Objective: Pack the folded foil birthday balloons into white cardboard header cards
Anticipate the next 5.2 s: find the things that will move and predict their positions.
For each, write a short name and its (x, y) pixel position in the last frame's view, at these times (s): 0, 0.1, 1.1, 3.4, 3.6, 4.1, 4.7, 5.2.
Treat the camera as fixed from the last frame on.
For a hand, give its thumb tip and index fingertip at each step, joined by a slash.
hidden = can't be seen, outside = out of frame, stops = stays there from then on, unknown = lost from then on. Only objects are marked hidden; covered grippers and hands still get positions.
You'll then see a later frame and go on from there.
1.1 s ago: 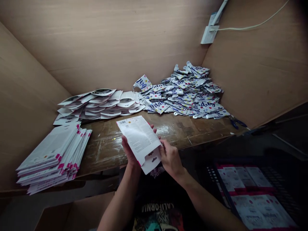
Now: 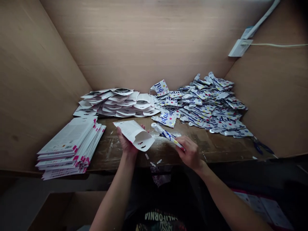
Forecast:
folded foil birthday balloon: (167, 135) (163, 139) (148, 147) hidden hidden hidden hidden hidden
small stack of white header cards: (69, 137) (69, 137) (69, 137) (103, 133) (142, 144) (144, 138) (153, 128) (153, 128)
left hand: (118, 127)/(134, 122) (119, 127)/(135, 121) (126, 128)/(143, 123) (23, 216)/(19, 212) (131, 137)/(125, 130) (133, 134)/(131, 138) unknown
right hand: (176, 146)/(171, 144) (173, 149)/(168, 147) (149, 158)/(139, 148) (114, 130)/(109, 128) (133, 128)/(128, 128) (161, 139)/(160, 140) (156, 150)/(155, 154) (156, 147)/(159, 156)

